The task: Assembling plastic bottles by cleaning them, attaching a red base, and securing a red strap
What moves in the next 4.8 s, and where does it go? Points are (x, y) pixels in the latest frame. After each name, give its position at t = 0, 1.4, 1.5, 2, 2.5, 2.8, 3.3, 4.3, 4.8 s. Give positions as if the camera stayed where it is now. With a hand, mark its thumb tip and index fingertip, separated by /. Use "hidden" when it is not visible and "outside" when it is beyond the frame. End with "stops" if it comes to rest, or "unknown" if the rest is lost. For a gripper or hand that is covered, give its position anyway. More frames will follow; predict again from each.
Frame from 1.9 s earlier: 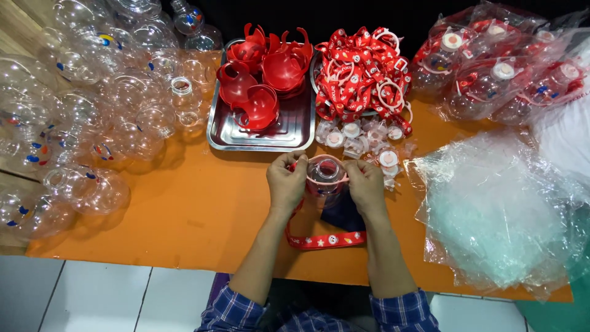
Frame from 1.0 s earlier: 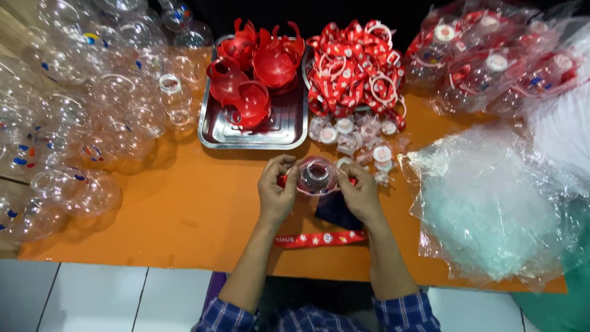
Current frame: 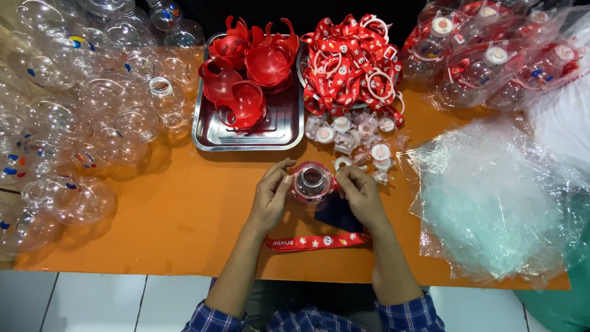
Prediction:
red patterned strap with ring: (316, 243) (316, 240) (318, 237) (315, 234) (327, 234) (327, 234) (327, 234) (343, 239) (339, 240)
left hand: (289, 175)/(292, 188) (283, 178)/(277, 192) (282, 176)/(277, 188) (273, 186)/(280, 178) (283, 192)/(282, 173) (289, 198)/(283, 173) (298, 205)/(290, 175) (315, 215)/(296, 169) (316, 216)/(300, 170)
right hand: (336, 171)/(338, 190) (343, 177)/(344, 191) (342, 179)/(344, 192) (305, 208)/(328, 163) (375, 188)/(388, 172) (361, 180)/(375, 172) (359, 177)/(367, 171) (346, 165)/(354, 155) (318, 194)/(320, 185)

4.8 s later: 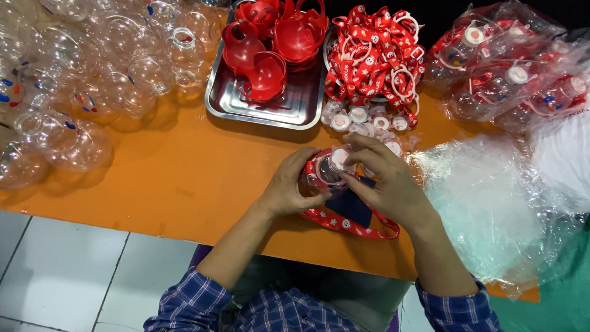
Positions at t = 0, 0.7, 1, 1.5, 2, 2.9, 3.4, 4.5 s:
left hand: (327, 198)/(319, 151) (338, 202)/(327, 148) (341, 195)/(330, 150) (343, 194)/(332, 150) (343, 194)/(330, 150) (343, 194)/(328, 153) (347, 192)/(330, 152) (342, 192)/(330, 150)
right hand: (342, 174)/(347, 165) (337, 174)/(335, 145) (337, 173)/(333, 150) (337, 174)/(329, 141) (333, 171)/(346, 138) (328, 175)/(348, 121) (327, 170)/(358, 128) (331, 167)/(352, 143)

